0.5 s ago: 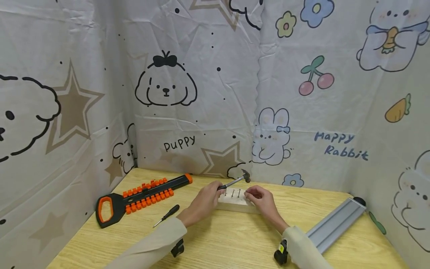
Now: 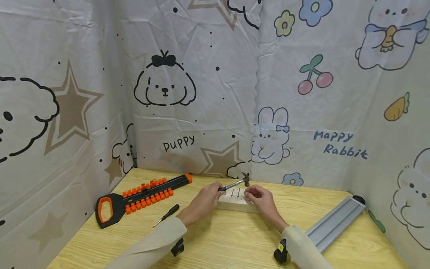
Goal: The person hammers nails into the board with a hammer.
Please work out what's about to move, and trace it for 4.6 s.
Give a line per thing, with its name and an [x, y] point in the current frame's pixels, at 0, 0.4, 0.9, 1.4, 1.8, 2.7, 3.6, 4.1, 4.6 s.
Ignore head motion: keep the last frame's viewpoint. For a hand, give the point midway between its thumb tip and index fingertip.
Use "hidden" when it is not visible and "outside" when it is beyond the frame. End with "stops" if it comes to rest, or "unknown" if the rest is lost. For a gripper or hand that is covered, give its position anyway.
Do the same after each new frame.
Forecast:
small claw hammer with black handle: [232, 185] [232, 189] [233, 185] [232, 188] [232, 189] [234, 189] [220, 180] [206, 189] [204, 196]
left hand: [223, 191] [223, 193] [225, 192] [223, 193] [222, 194] [225, 195] [221, 186] [207, 191] [205, 199]

